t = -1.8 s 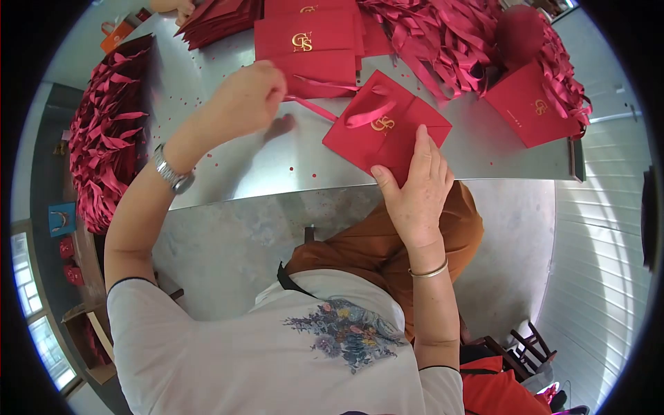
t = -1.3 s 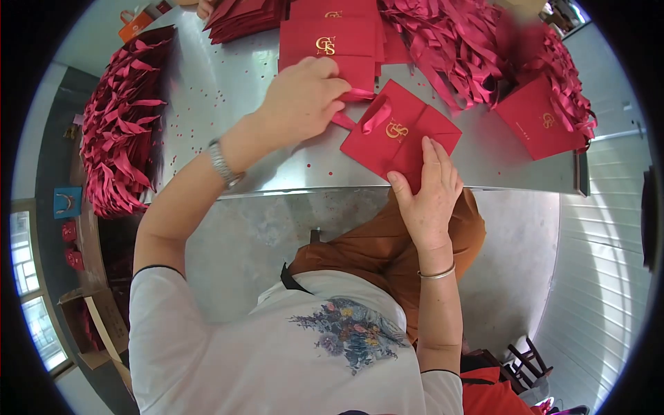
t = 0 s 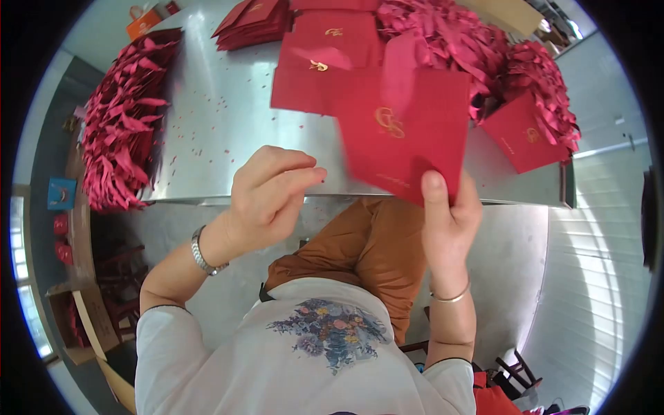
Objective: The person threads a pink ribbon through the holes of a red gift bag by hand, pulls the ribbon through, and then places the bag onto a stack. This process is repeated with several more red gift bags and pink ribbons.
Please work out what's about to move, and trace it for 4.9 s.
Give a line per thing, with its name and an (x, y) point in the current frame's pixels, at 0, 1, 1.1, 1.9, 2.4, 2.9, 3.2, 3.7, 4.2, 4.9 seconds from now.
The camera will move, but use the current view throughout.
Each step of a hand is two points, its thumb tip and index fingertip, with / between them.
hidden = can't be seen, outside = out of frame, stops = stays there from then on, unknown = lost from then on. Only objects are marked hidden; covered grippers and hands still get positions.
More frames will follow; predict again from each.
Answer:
red gift bag with gold logo: (403, 133) (353, 162) (354, 163) (352, 165) (354, 163) (348, 175) (350, 177) (351, 179) (351, 192) (363, 166)
pink ribbon: (398, 67) (372, 98) (372, 99) (370, 94) (369, 95) (364, 98) (366, 100) (368, 103) (374, 120) (379, 100)
pink ribbon: hidden (436, 156) (425, 145) (408, 152) (404, 145) (393, 143) (391, 147) (400, 155) (379, 154) (408, 164)
left hand: (297, 177)/(319, 169) (354, 131)/(356, 114) (354, 131)/(356, 113) (358, 128)/(366, 125) (360, 127)/(366, 120) (353, 131)/(357, 123) (354, 135)/(364, 128) (364, 137)/(369, 138) (319, 104)/(327, 95) (326, 132)/(324, 125)
right hand: (419, 170)/(425, 159) (444, 163)/(446, 160) (428, 145)/(431, 137) (383, 140)/(387, 137) (380, 134)/(383, 131) (371, 136)/(372, 136) (370, 134)/(375, 125) (371, 148)/(381, 141) (375, 162)/(383, 147) (431, 223)/(440, 189)

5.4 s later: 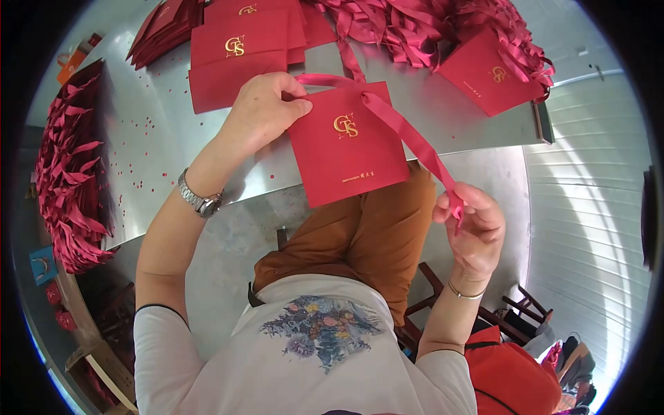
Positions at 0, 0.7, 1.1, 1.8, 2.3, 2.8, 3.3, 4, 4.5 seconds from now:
red gift bag with gold logo: (348, 143) (340, 158) (341, 162) (338, 158) (347, 155) (356, 142) (353, 157) (361, 122) (360, 131)
pink ribbon: (352, 64) (346, 68) (343, 69) (340, 72) (340, 70) (331, 66) (345, 68) (336, 62) (333, 64)
pink ribbon: (415, 140) (346, 122) (359, 126) (363, 123) (366, 119) (358, 107) (360, 107) (343, 125) (320, 108)
left hand: (304, 104)/(298, 97) (303, 119)/(305, 112) (302, 121)/(303, 114) (302, 122)/(305, 116) (302, 124)/(304, 115) (301, 120)/(302, 113) (308, 115)/(314, 110) (308, 110)/(313, 106) (247, 62)/(246, 58)
right hand: (456, 239)/(453, 191) (330, 130)/(330, 124) (317, 135)/(322, 133) (321, 132)/(324, 132) (316, 129)/(327, 140) (318, 125)/(328, 135) (319, 130)/(327, 110) (332, 148)/(342, 119) (347, 172)/(389, 124)

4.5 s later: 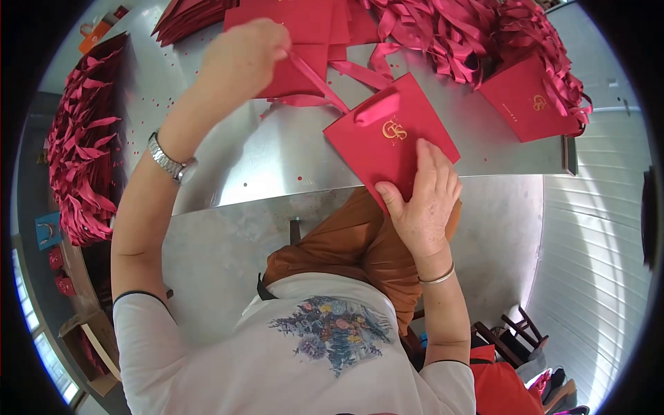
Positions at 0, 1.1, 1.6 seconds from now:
red gift bag with gold logo: (394, 140) (463, 126) (541, 122)
pink ribbon: (358, 112) (467, 88) (553, 112)
left hand: (284, 53)/(284, 48) (435, 102)/(436, 68) (511, 85)/(507, 69)
right hand: (378, 183)/(428, 140) (436, 220)/(479, 204) (476, 238)/(502, 229)

